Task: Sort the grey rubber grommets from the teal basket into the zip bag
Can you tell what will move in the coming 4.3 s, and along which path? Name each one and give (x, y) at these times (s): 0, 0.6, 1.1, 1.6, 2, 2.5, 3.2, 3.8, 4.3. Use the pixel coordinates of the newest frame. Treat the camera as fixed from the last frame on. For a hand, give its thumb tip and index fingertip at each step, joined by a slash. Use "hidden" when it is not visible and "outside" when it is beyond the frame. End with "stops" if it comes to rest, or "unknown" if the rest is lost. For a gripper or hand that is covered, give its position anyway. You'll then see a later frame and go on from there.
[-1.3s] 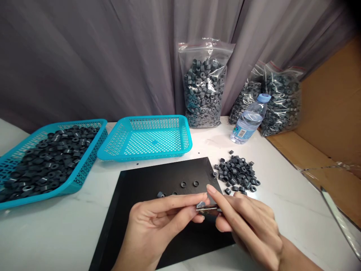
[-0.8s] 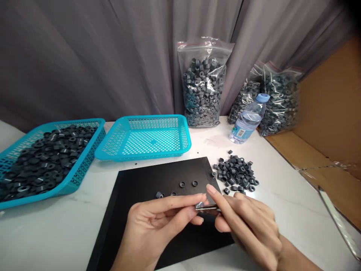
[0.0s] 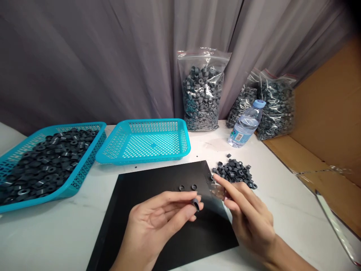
small metal snips with pink handle: (220, 192) (216, 193) (214, 201) (210, 198) (207, 201) (229, 184) (221, 197) (221, 207) (220, 204)
grey rubber grommet: (195, 204) (193, 207) (193, 210) (200, 216) (197, 216) hidden hidden hidden hidden
grey rubber grommet: (182, 188) (182, 188) (182, 188) (182, 188) (182, 188) (182, 189) (182, 191) (200, 206) (202, 207)
left hand: (200, 207)/(197, 197) (192, 210)/(191, 200) (194, 213)/(189, 210) (199, 221)/(203, 212) (199, 218)/(201, 214) (193, 209)/(191, 189) (189, 193)/(195, 189) (205, 213)/(204, 196) (203, 209)/(206, 202)
right hand: (228, 202)/(221, 177) (207, 203)/(204, 199) (204, 210)/(197, 206) (203, 209)/(206, 219) (203, 210)/(202, 220) (223, 191)/(229, 198) (210, 194)/(208, 194) (206, 210)/(208, 205) (205, 209)/(208, 204)

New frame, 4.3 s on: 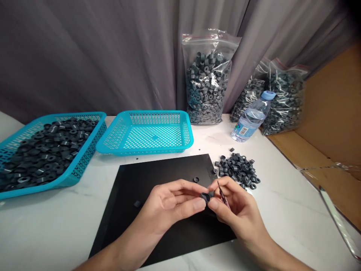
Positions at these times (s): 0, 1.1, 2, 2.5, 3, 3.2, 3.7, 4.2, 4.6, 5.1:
small metal snips with pink handle: (223, 196) (212, 197) (214, 205) (213, 207) (214, 206) (216, 203) (222, 194) (219, 201) (223, 193) (222, 188)
grey rubber grommet: (205, 198) (199, 193) (203, 202) (204, 203) (204, 204) (204, 204) (203, 200) (204, 201) (204, 201) (202, 199)
left hand: (206, 200)/(209, 193) (195, 197)/(206, 187) (197, 204)/(211, 199) (197, 203)/(212, 199) (198, 202)/(212, 199) (198, 203)/(210, 200) (198, 204)/(210, 197) (199, 205)/(208, 199) (202, 208)/(204, 198) (201, 204)/(205, 192)
right hand: (208, 200)/(210, 195) (222, 207)/(210, 188) (223, 215)/(211, 190) (223, 215)/(212, 196) (222, 214)/(211, 196) (224, 210)/(215, 194) (231, 202)/(218, 186) (225, 208)/(214, 183) (225, 197)/(216, 179) (222, 192)/(214, 181)

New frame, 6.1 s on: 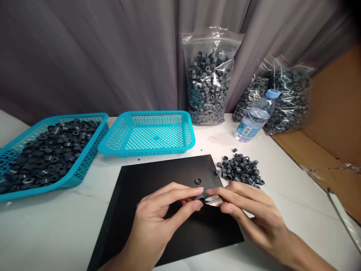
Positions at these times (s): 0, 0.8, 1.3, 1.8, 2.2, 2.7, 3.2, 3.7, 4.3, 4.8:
small metal snips with pink handle: (215, 201) (214, 205) (224, 196) (220, 179) (218, 177) (229, 184) (234, 181) (261, 154) (244, 175) (233, 184)
grey rubber grommet: (200, 198) (203, 207) (201, 203) (197, 199) (197, 197) (200, 199) (220, 180) hidden hidden hidden
grey rubber grommet: (198, 181) (198, 181) (198, 181) (198, 181) (198, 181) (198, 181) (198, 181) (198, 181) (207, 181) (215, 193)
left hand: (200, 205)/(205, 192) (199, 210)/(210, 204) (201, 207)/(208, 199) (198, 201)/(200, 195) (197, 199)/(201, 195) (201, 204)/(203, 195) (209, 200)/(206, 207) (207, 208)/(214, 202) (207, 183)/(207, 180) (215, 190)/(223, 188)
right hand: (225, 206)/(212, 193) (221, 213)/(213, 192) (231, 203)/(221, 188) (226, 186)/(216, 171) (223, 185)/(214, 170) (220, 191)/(214, 183) (231, 184)/(228, 184) (251, 154)/(251, 159) (233, 175)/(229, 175) (217, 192)/(217, 175)

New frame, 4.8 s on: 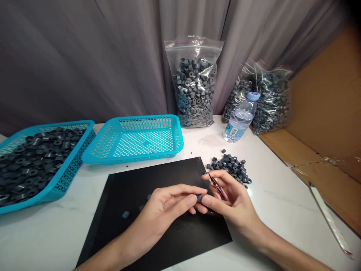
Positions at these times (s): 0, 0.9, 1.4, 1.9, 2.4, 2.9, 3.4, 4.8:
small metal snips with pink handle: (218, 188) (219, 192) (238, 172) (249, 164) (223, 197) (220, 200) (222, 201) (255, 160)
grey rubber grommet: (164, 197) (164, 197) (164, 197) (178, 195) (192, 193) (199, 200) (200, 202) hidden
left hand: (199, 195)/(208, 193) (201, 200)/(191, 180) (173, 187)/(174, 178) (173, 194)/(172, 199) (195, 200)/(196, 191) (203, 207)/(207, 195) (201, 201)/(204, 188) unknown
right hand: (203, 197)/(204, 179) (203, 200)/(203, 193) (229, 174)/(227, 172) (239, 163)/(241, 165) (210, 199)/(205, 186) (205, 203)/(206, 195) (206, 204)/(204, 193) (238, 167)/(244, 166)

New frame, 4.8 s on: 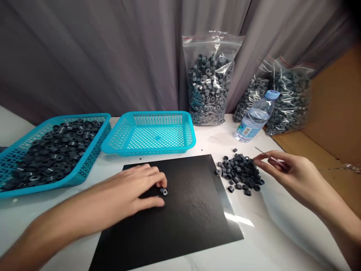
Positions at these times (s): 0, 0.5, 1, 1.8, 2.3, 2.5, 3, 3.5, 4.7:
small metal snips with pink handle: (271, 158) (269, 159) (238, 201) (240, 197) (243, 198) (241, 199) (234, 181) (230, 183) (244, 158)
grey rubber grommet: hidden (186, 190) (212, 203) (211, 199) (214, 196) (214, 196) (215, 191) (212, 190) hidden
large clear zip bag of grommets: (210, 83) (210, 83) (210, 83) (210, 83) (210, 83) (210, 83) (210, 83) (210, 83) (216, 137)
right hand: (252, 164)/(257, 163) (253, 160)/(263, 166) (217, 207)/(210, 200) (216, 202)/(216, 200) (220, 203)/(218, 196) (221, 201)/(216, 197) (220, 187)/(222, 199) (217, 187)/(228, 203) (225, 162)/(234, 155)

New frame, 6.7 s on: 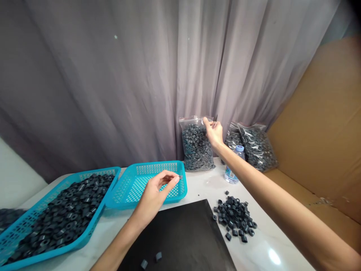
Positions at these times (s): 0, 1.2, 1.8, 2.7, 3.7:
small metal snips with pink handle: (215, 122) (230, 199) (230, 200) (237, 203) (235, 208)
grey rubber grommet: hidden (205, 207) (210, 210) (210, 215) (211, 217)
left hand: (180, 178)/(180, 180) (205, 207)/(206, 205) (204, 208)/(204, 205) (212, 216)/(214, 208) (211, 214)/(222, 216)
right hand: (204, 117)/(208, 124) (211, 209)/(209, 200) (216, 213)/(215, 211) (224, 215)/(218, 209) (219, 220)/(213, 209)

